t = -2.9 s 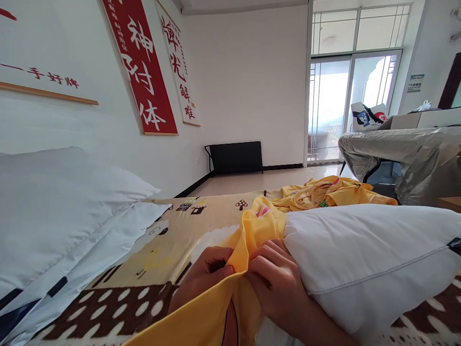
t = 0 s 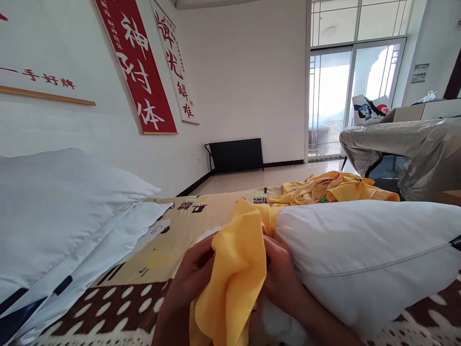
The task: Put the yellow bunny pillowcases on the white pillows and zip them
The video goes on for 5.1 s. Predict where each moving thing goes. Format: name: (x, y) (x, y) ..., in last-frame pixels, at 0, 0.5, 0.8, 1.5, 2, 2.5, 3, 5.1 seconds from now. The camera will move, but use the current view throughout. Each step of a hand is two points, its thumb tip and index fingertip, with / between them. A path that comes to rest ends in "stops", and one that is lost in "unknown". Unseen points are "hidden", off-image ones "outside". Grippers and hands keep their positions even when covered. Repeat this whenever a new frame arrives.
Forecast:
yellow bunny pillowcase: (234, 269) (248, 276) (260, 276) (233, 272) (239, 273) (248, 273) (250, 275) (198, 245)
white pillow with navy patch: (357, 258) (360, 254) (360, 255) (360, 255) (358, 259) (362, 257) (363, 257) (287, 264)
left hand: (230, 255)/(234, 253) (218, 247)/(219, 249) (242, 254)/(246, 254) (216, 245)/(212, 250) (227, 256)/(223, 270) (229, 258)/(226, 259) (242, 265)/(234, 275) (189, 247)/(180, 230)

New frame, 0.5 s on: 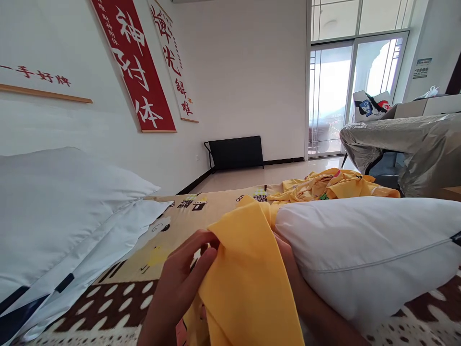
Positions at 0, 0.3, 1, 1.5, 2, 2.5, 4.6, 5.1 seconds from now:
yellow bunny pillowcase: (246, 274) (259, 274) (232, 270) (238, 271) (246, 271) (249, 273) (197, 243) (170, 249)
white pillow with navy patch: (360, 252) (360, 252) (360, 252) (358, 257) (362, 255) (363, 255) (287, 261) (287, 261)
left hand: (217, 245)/(218, 247) (241, 252)/(245, 252) (214, 243)/(210, 248) (225, 254)/(221, 268) (227, 256)/(224, 256) (241, 263)/(233, 273) (188, 245)/(179, 228) (131, 263)/(105, 267)

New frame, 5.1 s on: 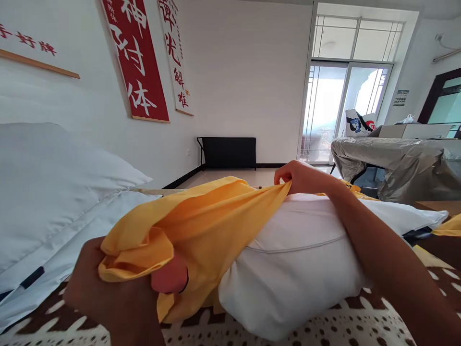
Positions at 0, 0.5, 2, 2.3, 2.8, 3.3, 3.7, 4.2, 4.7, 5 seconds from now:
yellow bunny pillowcase: (194, 235) (193, 239) (168, 235) (154, 241) (128, 257) (140, 253) (143, 258) (163, 251) (175, 213) (185, 208)
white pillow with navy patch: (303, 255) (303, 255) (286, 244) (281, 243) (284, 244) (286, 248) (292, 251) (293, 249) (281, 236) (284, 232)
left hand: (153, 247)/(126, 250) (131, 240)/(113, 243) unknown
right hand: (281, 196)/(284, 191) (284, 217)/(278, 223) (271, 230)/(259, 215) (265, 224)/(261, 204) (257, 222)/(253, 226) (247, 244)/(237, 227) (236, 282)/(224, 240) (233, 279)/(226, 266) (250, 217)/(245, 205) (257, 208)/(253, 208)

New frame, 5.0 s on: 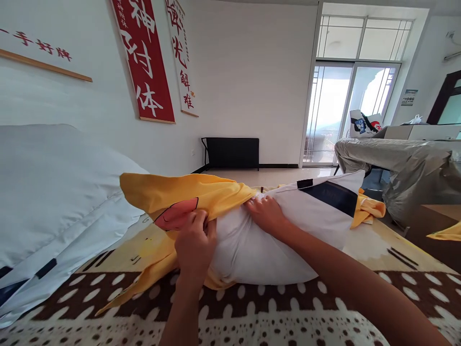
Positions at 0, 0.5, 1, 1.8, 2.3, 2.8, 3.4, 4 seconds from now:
yellow bunny pillowcase: (184, 207) (162, 199) (188, 218) (201, 230) (197, 225) (203, 231) (203, 239) (203, 248)
white pillow with navy patch: (281, 233) (289, 237) (304, 247) (301, 236) (303, 231) (300, 234) (303, 235) (311, 259)
left hand: (208, 220)/(208, 222) (183, 225)/(178, 225) (209, 221)/(211, 220) (232, 232)/(234, 221) (232, 224)/(235, 227) (245, 255)/(242, 252) unknown
right hand: (255, 208)/(251, 207) (262, 189)/(253, 194) (228, 267)/(223, 251) (251, 279)/(250, 268) (247, 277)/(247, 264) (270, 265)/(259, 248) (274, 245)/(266, 242) (259, 266)/(253, 266)

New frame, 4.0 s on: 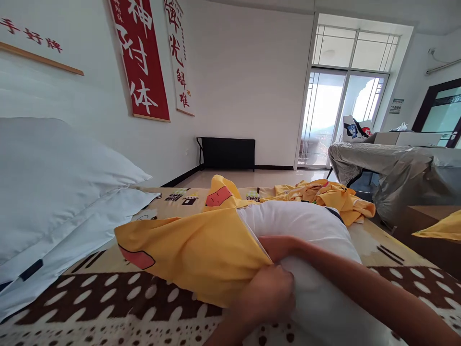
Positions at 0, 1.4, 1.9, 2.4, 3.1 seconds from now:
yellow bunny pillowcase: (205, 245) (230, 204) (229, 202) (269, 198) (284, 202)
white pillow with navy patch: (310, 255) (305, 231) (300, 258) (266, 269) (280, 249)
left hand: (286, 299)/(284, 300) (248, 253)/(250, 254) (254, 258)/(254, 244) (218, 235)/(219, 229) (267, 236)/(268, 216)
right hand: (260, 263)/(254, 263) (282, 278)/(276, 264) (302, 221)/(299, 219) (293, 233)/(294, 236) (296, 211)/(294, 219)

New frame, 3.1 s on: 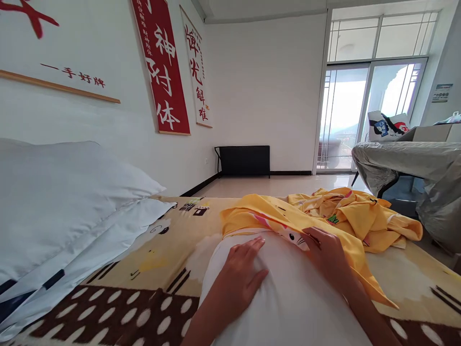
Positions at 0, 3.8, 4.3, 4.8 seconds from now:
yellow bunny pillowcase: (288, 223) (249, 270) (252, 272) (253, 274)
white pillow with navy patch: (277, 293) (274, 311) (278, 314) (321, 338)
right hand: (302, 237)/(301, 247) (313, 238)/(316, 251) (335, 224)/(328, 229) (335, 234)/(331, 229)

